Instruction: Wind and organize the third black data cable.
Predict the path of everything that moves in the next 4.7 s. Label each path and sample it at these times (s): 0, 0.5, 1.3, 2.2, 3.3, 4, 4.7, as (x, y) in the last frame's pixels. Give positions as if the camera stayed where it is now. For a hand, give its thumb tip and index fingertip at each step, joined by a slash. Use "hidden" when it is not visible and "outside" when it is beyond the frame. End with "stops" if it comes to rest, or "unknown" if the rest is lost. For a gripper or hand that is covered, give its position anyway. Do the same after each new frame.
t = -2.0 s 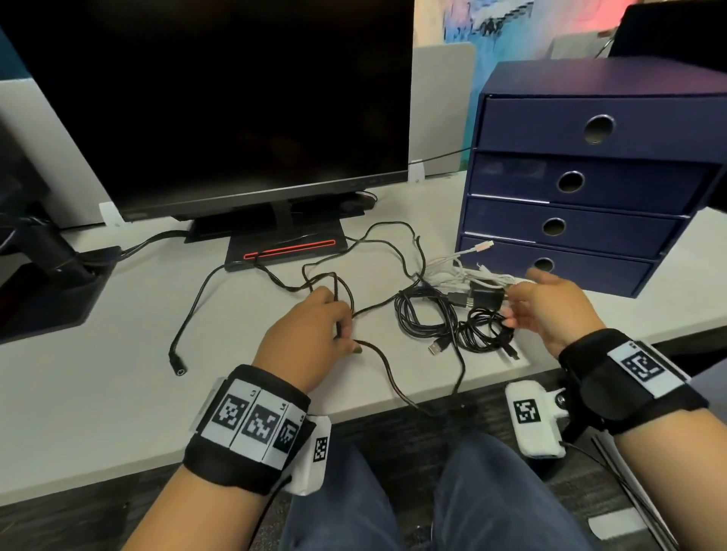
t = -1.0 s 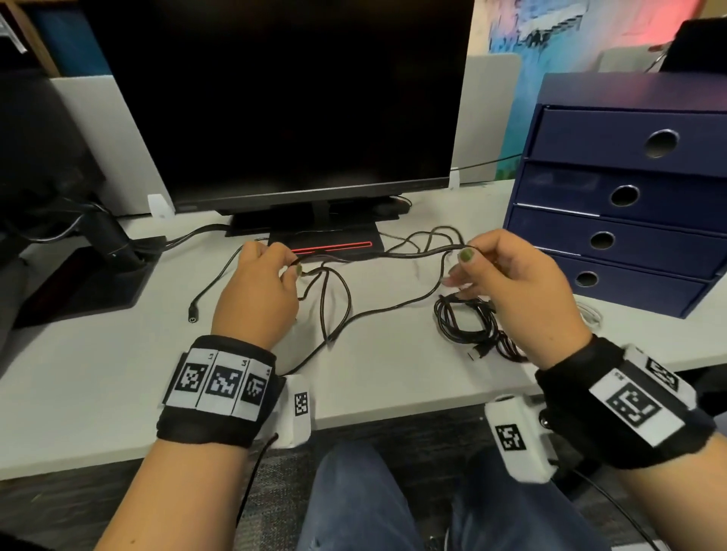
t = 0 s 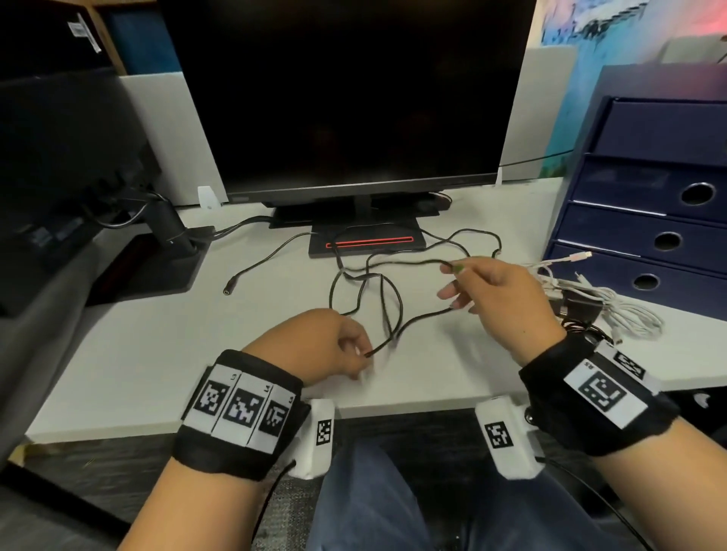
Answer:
long black data cable: (384, 290) (412, 280) (429, 306) (456, 211) (469, 164) (434, 101) (367, 103)
left hand: (369, 361)/(374, 361) (368, 260)/(382, 276) (385, 241)/(391, 254) (416, 156)/(446, 155) (455, 146)/(467, 164) (380, 42)/(398, 50) (194, 57)/(180, 82)
right hand: (459, 267)/(441, 269) (420, 317)/(417, 262) (444, 280)/(428, 250) (436, 185)/(429, 201) (485, 166)/(469, 134) (458, 145)/(422, 103) (509, 94)/(492, 97)

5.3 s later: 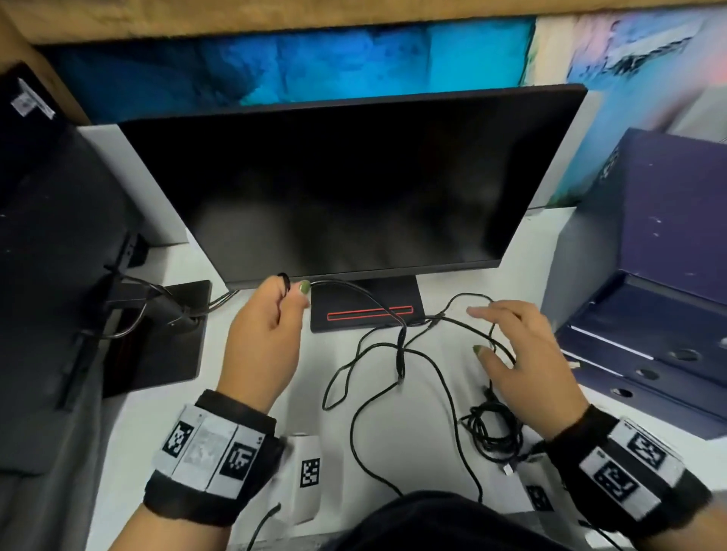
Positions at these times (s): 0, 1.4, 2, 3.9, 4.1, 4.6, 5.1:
long black data cable: (401, 347) (384, 307) (316, 321) (391, 253) (419, 269) (408, 331) (401, 309)
left hand: (299, 283)/(294, 309) (157, 248)/(156, 277) (198, 110)/(218, 146) (87, 178)/(107, 207) (222, 247)/(229, 264) (326, 337)/(314, 344) (364, 246)/(369, 275)
right hand: (480, 347)/(465, 312) (625, 175)/(614, 191) (394, 416)/(376, 412) (508, 236)/(496, 240) (502, 273)/(479, 259) (476, 328)/(463, 317) (437, 243)/(398, 241)

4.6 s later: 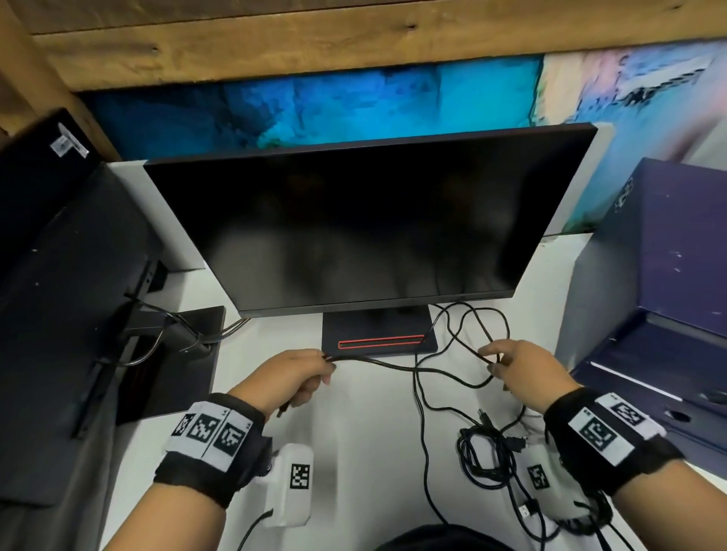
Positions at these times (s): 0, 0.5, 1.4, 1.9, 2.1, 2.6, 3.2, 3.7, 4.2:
long black data cable: (420, 366) (412, 350) (408, 353) (369, 327) (362, 282) (381, 349) (389, 323) (309, 327) (368, 291)
left hand: (337, 373)/(324, 380) (375, 286)/(380, 316) (392, 330)/(409, 346) (368, 268)/(387, 289) (383, 285)/(406, 290) (400, 349)/(371, 366) (332, 303)/(280, 326) (166, 212)/(178, 258) (341, 254)/(344, 299)
right hand: (491, 363)/(477, 350) (448, 283)/(409, 280) (420, 337)/(417, 341) (384, 343)/(363, 343) (377, 399)/(355, 383) (439, 337)/(420, 334) (495, 283)/(476, 286) (525, 321)/(505, 314) (398, 300)/(373, 296)

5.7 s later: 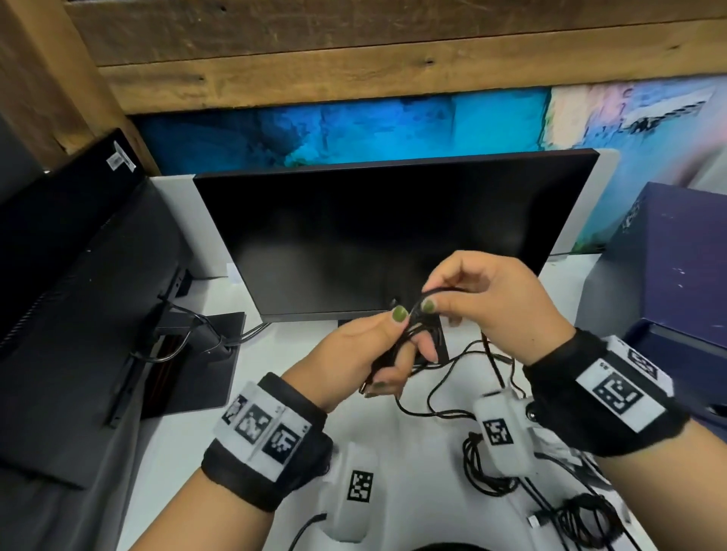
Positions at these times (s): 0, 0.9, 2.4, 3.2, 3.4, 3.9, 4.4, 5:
long black data cable: (415, 329) (375, 310) (391, 327) (375, 310) (387, 336) (374, 278) (371, 309) (325, 280)
left hand: (404, 309)/(434, 356) (394, 303)/(385, 338) (413, 326)/(415, 366) (397, 328)/(378, 335) (418, 351)/(393, 363) (341, 244)/(363, 268) (409, 331)/(392, 341) (287, 245)/(299, 291)
right hand: (425, 298)/(426, 291) (391, 356)/(388, 356) (427, 317)/(428, 328) (402, 374)/(388, 363) (425, 338)/(416, 325) (388, 354)/(379, 357) (424, 334)/(403, 336) (436, 305)/(410, 316)

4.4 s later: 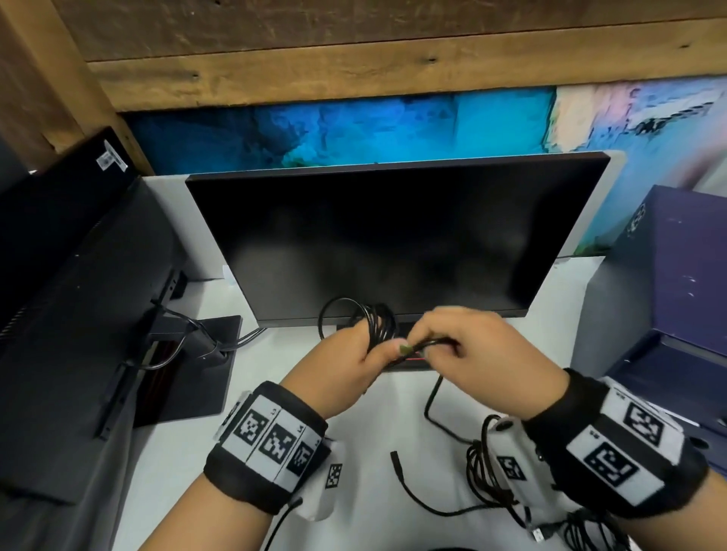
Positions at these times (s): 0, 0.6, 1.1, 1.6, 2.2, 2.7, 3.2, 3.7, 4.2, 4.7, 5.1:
long black data cable: (373, 320) (324, 292) (234, 253) (331, 305) (349, 309) (257, 279) (302, 295) (341, 307) (334, 313) (273, 277) (329, 328)
left hand: (412, 344)/(394, 354) (284, 256)/(297, 306) (172, 227)/(203, 272) (327, 277)/(331, 323) (326, 294)/(345, 331) (255, 253)/(289, 235) (330, 316)/(308, 318) (352, 290)/(360, 330) (323, 277)/(366, 315) (252, 249)/(276, 265) (353, 326)/(345, 350)
right hand: (428, 348)/(407, 350) (441, 318)/(413, 327) (452, 329)/(442, 352) (429, 318)/(411, 316) (412, 329)/(413, 348) (412, 314)/(403, 350) (405, 323)/(414, 329) (408, 329)/(401, 326) (403, 336)/(405, 327) (376, 374)/(373, 396) (372, 347)/(371, 376)

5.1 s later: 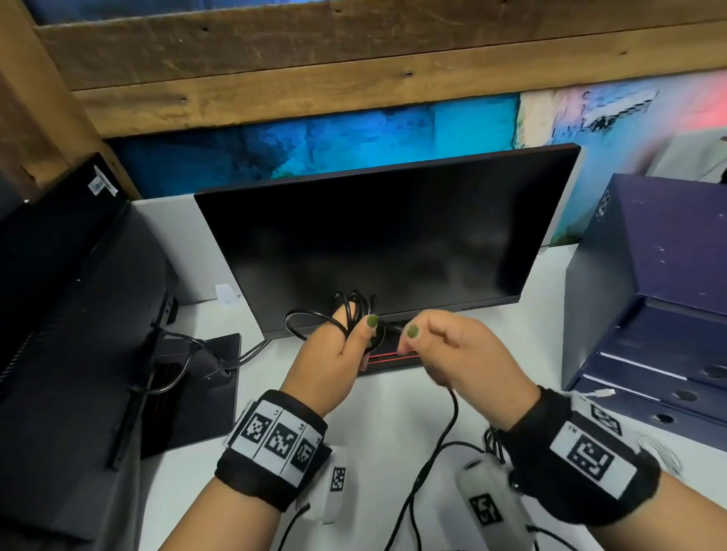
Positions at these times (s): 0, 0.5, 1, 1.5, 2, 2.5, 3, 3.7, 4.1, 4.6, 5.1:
long black data cable: (354, 318) (405, 348) (347, 317) (405, 349) (206, 260) (318, 259) (333, 272) (400, 365) (380, 292) (375, 339) (371, 291)
left hand: (375, 316)/(369, 340) (405, 342)/(399, 368) (380, 328)/(369, 336) (398, 332)/(391, 368) (153, 231)/(197, 265) (294, 237)/(319, 274) (342, 249)/(372, 261) (411, 365)/(388, 389) (357, 256)/(383, 287) (405, 372)/(399, 360) (343, 259)/(389, 266)
right hand: (400, 329)/(403, 356) (416, 291)/(388, 269) (377, 372)/(358, 368) (422, 321)/(395, 295) (486, 328)/(460, 327) (415, 330)/(415, 280) (357, 388)/(340, 362) (415, 322)/(405, 318) (401, 345)/(381, 341) (446, 330)/(435, 330) (402, 351)/(399, 362)

